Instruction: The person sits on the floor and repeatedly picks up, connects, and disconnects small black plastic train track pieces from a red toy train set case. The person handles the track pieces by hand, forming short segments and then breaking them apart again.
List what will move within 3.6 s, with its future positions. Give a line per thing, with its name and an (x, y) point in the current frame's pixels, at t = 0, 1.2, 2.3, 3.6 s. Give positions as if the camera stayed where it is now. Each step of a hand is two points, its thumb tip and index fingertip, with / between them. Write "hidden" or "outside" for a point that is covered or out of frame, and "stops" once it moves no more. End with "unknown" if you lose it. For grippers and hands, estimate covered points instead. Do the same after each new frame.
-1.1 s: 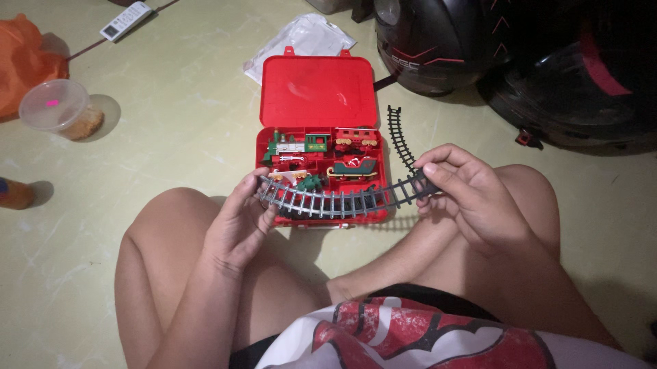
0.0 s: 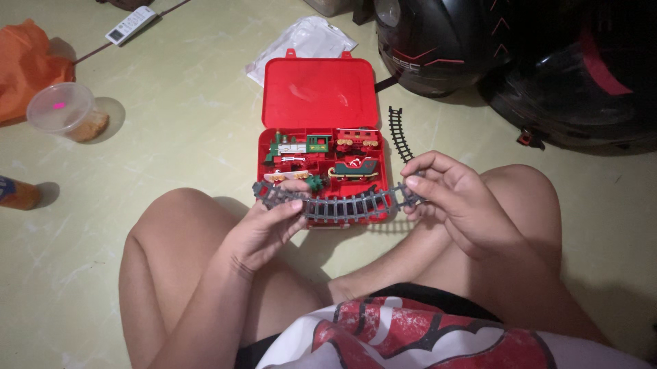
curved black train track piece: (342, 208) (362, 205) (396, 197) (331, 157)
left hand: (295, 204)/(300, 185) (395, 221)/(360, 190) (301, 213)/(306, 208) (374, 216)/(374, 214)
right hand: (416, 181)/(408, 176) (391, 186)/(389, 184) (446, 160)/(438, 158) (393, 194)/(377, 181)

